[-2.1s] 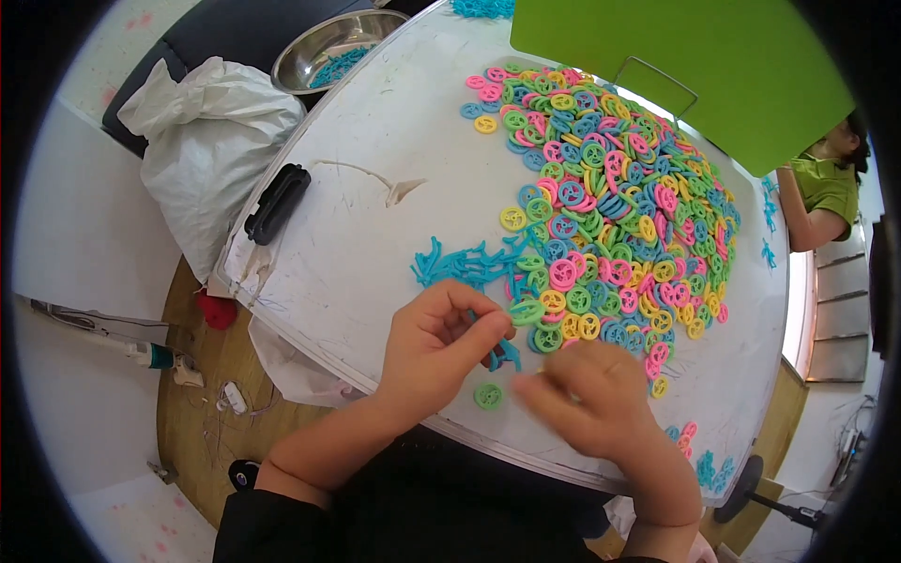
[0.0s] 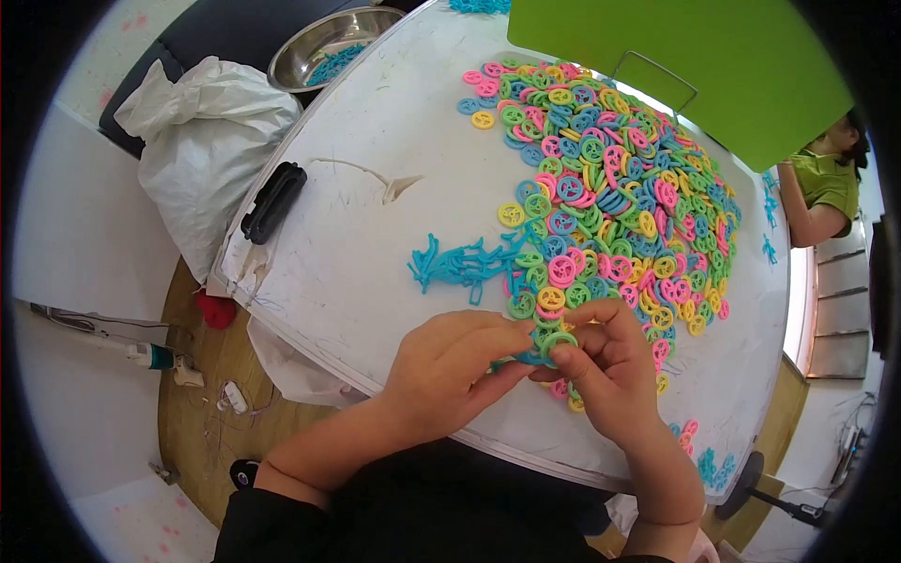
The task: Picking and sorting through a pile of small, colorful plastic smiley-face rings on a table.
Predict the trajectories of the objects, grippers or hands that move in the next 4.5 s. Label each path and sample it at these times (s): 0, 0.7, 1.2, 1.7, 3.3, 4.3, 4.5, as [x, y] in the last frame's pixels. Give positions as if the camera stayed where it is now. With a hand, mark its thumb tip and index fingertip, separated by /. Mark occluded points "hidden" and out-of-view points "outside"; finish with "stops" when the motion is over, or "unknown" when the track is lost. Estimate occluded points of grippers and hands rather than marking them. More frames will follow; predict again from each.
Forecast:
blue plastic toy frame: [527, 358] [513, 360] [272, 364] hidden hidden hidden hidden
green plastic ring: hidden [501, 394] [261, 388] hidden hidden hidden hidden
green plastic ring: [559, 348] [552, 360] [293, 373] hidden hidden hidden hidden
green plastic ring: hidden hidden [491, 348] hidden [551, 346] [564, 340] [559, 343]
left hand: [516, 368]/[525, 335] [513, 376]/[508, 336] [279, 384]/[280, 361] [357, 430]/[370, 411] [511, 381]/[518, 351] [528, 361]/[533, 342] [530, 362]/[531, 346]
right hand: [561, 347]/[553, 326] [543, 387]/[533, 335] [544, 358]/[533, 323] [513, 381]/[496, 351] [556, 354]/[548, 340] [555, 342]/[557, 335] [557, 337]/[560, 334]

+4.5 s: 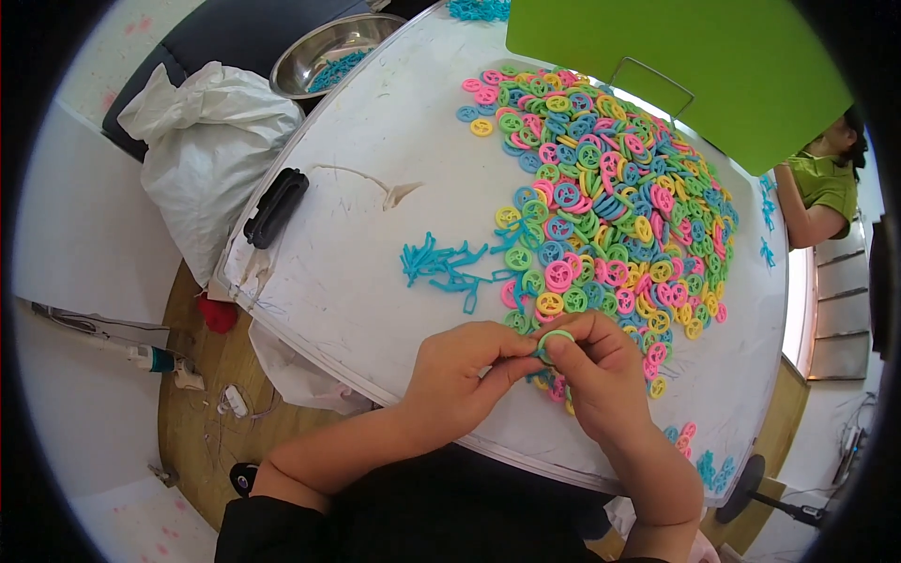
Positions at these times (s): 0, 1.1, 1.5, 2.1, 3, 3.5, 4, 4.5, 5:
green plastic ring: [556, 346] [549, 339] [543, 337] [539, 339] [520, 335] [460, 387] [452, 377] [481, 373] [502, 383]
blue plastic toy frame: [536, 352] [516, 366] [511, 364] [512, 370] [494, 368] [490, 379] [458, 337] [489, 340] [524, 343]
green plastic ring: hidden hidden hidden hidden hidden hidden [507, 349] [534, 356] [549, 344]
left hand: [527, 365]/[528, 350] [524, 348]/[501, 316] [518, 340]/[490, 325] [518, 343]/[511, 330] [496, 335]/[486, 329] [497, 396]/[502, 352] [472, 348]/[470, 321] [487, 354]/[496, 327] [511, 363]/[522, 339]
right hand: [554, 341]/[557, 337] [549, 365]/[546, 314] [547, 358]/[541, 312] [538, 364]/[541, 318] [512, 401]/[488, 391] [521, 392]/[521, 364] [521, 369]/[515, 342] [549, 364]/[532, 341] [551, 338]/[545, 334]

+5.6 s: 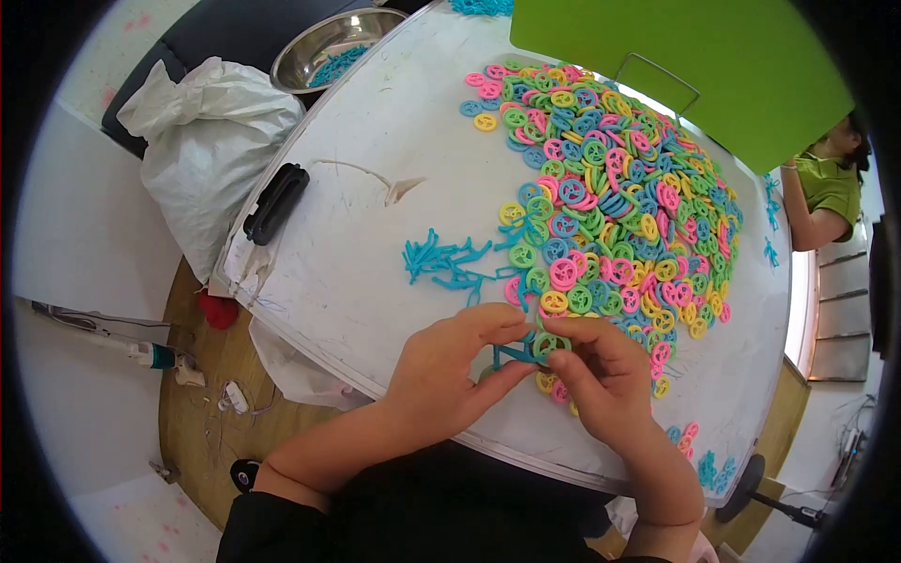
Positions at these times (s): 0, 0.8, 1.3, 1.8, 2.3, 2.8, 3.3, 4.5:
green plastic ring: [487, 392] [461, 404] hidden hidden hidden hidden hidden hidden
blue plastic toy frame: [515, 353] [478, 366] hidden hidden hidden hidden hidden hidden
green plastic ring: [552, 346] [510, 368] hidden hidden hidden hidden hidden hidden
green plastic ring: hidden hidden [547, 354] [545, 363] [546, 362] [554, 357] [566, 351] [569, 353]
blue plastic toy frame: hidden hidden hidden hidden hidden [495, 335] [538, 372] [548, 370]
left hand: [522, 368]/[521, 324] [471, 380]/[468, 345] [309, 356]/[302, 347] [440, 383]/[466, 365] [462, 332]/[467, 319] [494, 338]/[489, 325] [532, 359]/[533, 346] [539, 368]/[532, 353]
right hand: [550, 360]/[547, 325] [565, 355]/[553, 312] [558, 378]/[559, 344] [552, 377]/[554, 353] [547, 376]/[553, 358] [550, 372]/[556, 354] [565, 355]/[564, 347] [561, 354]/[568, 352]

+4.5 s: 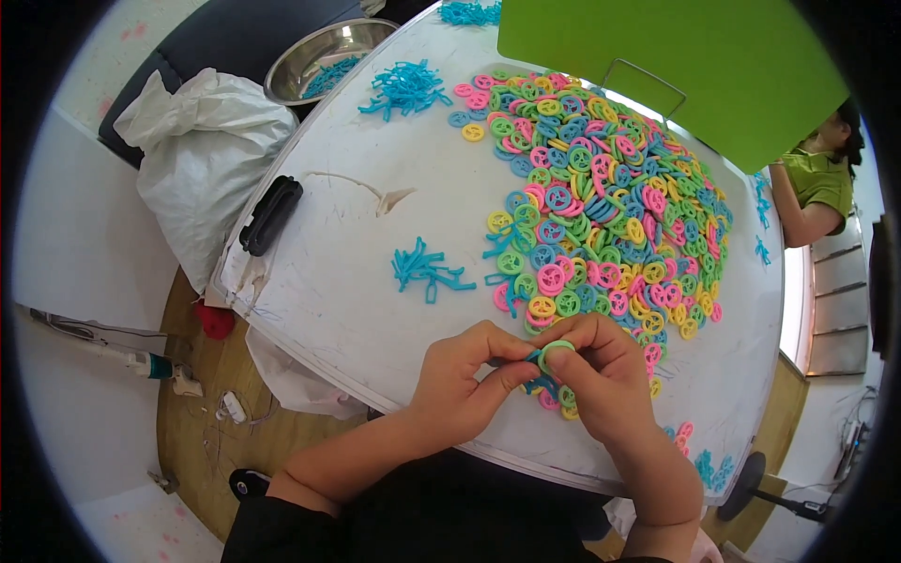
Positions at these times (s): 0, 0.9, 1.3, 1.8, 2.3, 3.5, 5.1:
green plastic ring: [558, 356] [543, 355] [542, 354] [543, 363] [537, 353] [444, 368] hidden
blue plastic toy frame: [538, 373] [511, 365] [506, 368] [512, 377] [507, 370] [472, 345] [518, 340]
left hand: [529, 372]/[522, 357] [513, 376]/[510, 355] [514, 371]/[507, 353] [513, 386]/[507, 368] [515, 370]/[505, 356] [483, 362]/[479, 340] [519, 367]/[527, 345]
right hand: [550, 356]/[557, 355] [539, 372]/[539, 329] [538, 374]/[543, 333] [539, 386]/[544, 334] [539, 375]/[540, 338] [561, 347]/[560, 330] [553, 341]/[552, 334]

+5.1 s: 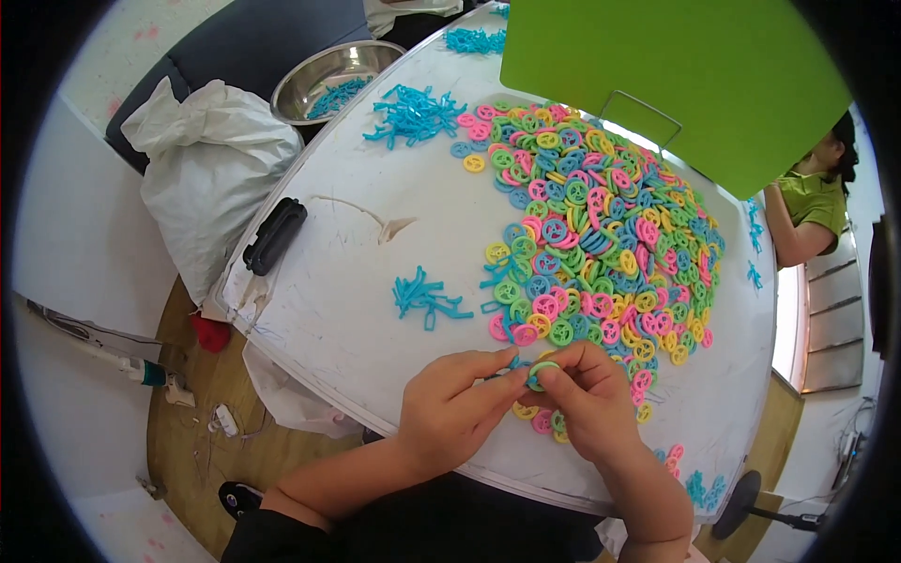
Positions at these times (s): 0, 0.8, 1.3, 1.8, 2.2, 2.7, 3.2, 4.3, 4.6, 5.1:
blue plastic toy frame: [512, 367] [520, 376] [361, 360] hidden hidden hidden hidden hidden hidden hidden
green plastic ring: [543, 376] [547, 373] [382, 358] hidden hidden hidden hidden hidden hidden hidden
blue plastic toy frame: hidden hidden hidden hidden [451, 307] [452, 309] [452, 311] [512, 371] [525, 362] [505, 376]
pink plastic ring: [500, 327] [500, 327] [500, 327] [500, 327] [500, 327] [505, 331] [490, 373] [544, 371] [550, 368] [534, 369]
left hand: [513, 392]/[521, 372] [528, 396]/[519, 351] [371, 374]/[369, 347] [298, 381]/[292, 374] [390, 480]/[409, 471] [483, 350]/[492, 338] [432, 334]/[446, 315] [510, 384]/[516, 359] [510, 384]/[520, 366] [513, 395]/[509, 352]
right hand: [546, 368]/[545, 362] [553, 395]/[542, 353] [564, 373]/[559, 329] [546, 380]/[538, 357] [545, 385]/[540, 362] [537, 392]/[535, 361] [533, 360]/[532, 335] [547, 364]/[542, 361] [555, 356]/[549, 364] [534, 384]/[531, 348]

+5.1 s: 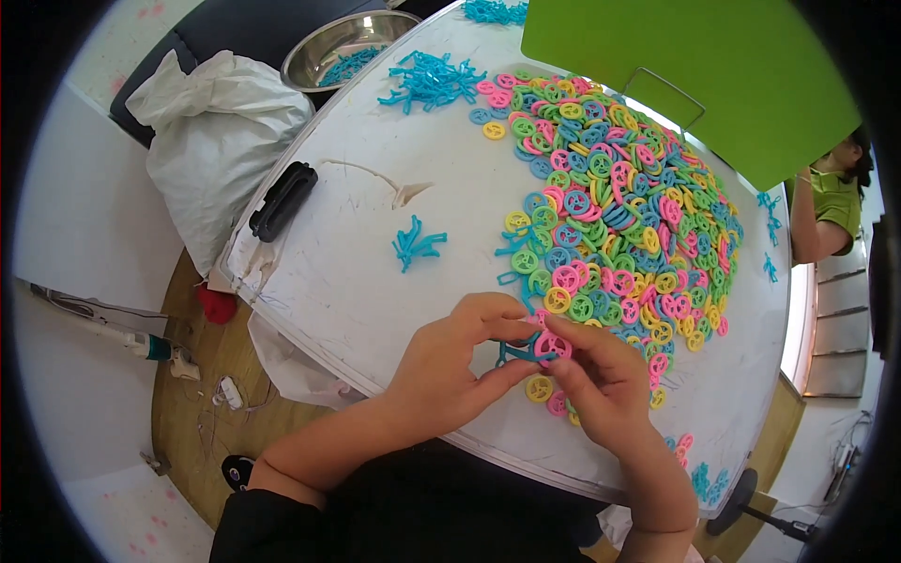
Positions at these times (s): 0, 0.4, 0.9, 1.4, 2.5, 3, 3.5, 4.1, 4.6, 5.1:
blue plastic toy frame: [521, 352] [515, 354] [518, 376] [486, 351] [538, 367] [531, 359] [534, 374] [530, 371] [535, 373] [280, 381]
pink plastic ring: [553, 346] [548, 351] [542, 372] [493, 376] hidden [531, 382] [525, 388] [520, 381] hidden hidden
pink plastic ring: [539, 320] [539, 320] [539, 320] [534, 324] [555, 353] [557, 352] [551, 358] [548, 358] [542, 371] hidden
left hand: [530, 372]/[528, 326] [521, 375]/[519, 331] [497, 395]/[515, 377] [481, 351]/[492, 335] [523, 366]/[531, 353] [524, 362]/[531, 349] [518, 371]/[522, 355] [516, 370]/[516, 358] [512, 380]/[520, 377] [289, 361]/[288, 352]
right hand: [552, 362]/[550, 324] [548, 367]/[542, 328] [554, 358]/[532, 347] [542, 340]/[546, 315] [559, 341]/[554, 344] [555, 347]/[553, 321] [539, 384]/[543, 333] [539, 383]/[538, 335] [542, 385]/[531, 332] [573, 352]/[565, 331]

